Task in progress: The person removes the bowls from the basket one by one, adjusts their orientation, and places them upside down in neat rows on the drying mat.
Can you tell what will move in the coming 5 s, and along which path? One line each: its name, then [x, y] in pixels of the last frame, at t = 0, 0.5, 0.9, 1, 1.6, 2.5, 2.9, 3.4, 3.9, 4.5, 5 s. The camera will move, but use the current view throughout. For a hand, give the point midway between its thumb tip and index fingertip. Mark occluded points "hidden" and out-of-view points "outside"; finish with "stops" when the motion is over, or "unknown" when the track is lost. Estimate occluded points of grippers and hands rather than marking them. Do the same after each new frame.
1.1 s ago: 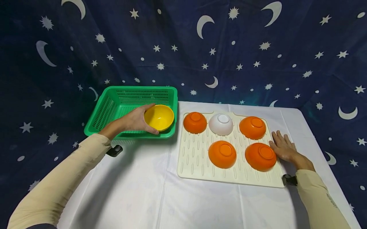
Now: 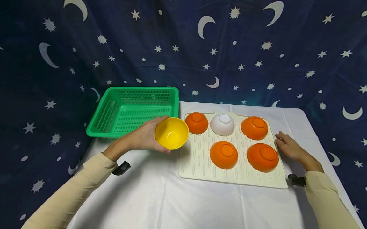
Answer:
small yellow bowl: [171, 133] [176, 141] [177, 144] [178, 145] [187, 151] [195, 154] [194, 151] [194, 151] [196, 150] [195, 149] [194, 152]
left hand: [170, 134] [174, 142] [175, 145] [176, 146] [185, 152] [193, 155] [191, 152] [189, 144] [188, 146] [187, 151] [189, 157]
right hand: [280, 137] [280, 137] [270, 140] [266, 141] [240, 149] [209, 152] [209, 151] [210, 148] [210, 149] [207, 149] [201, 156]

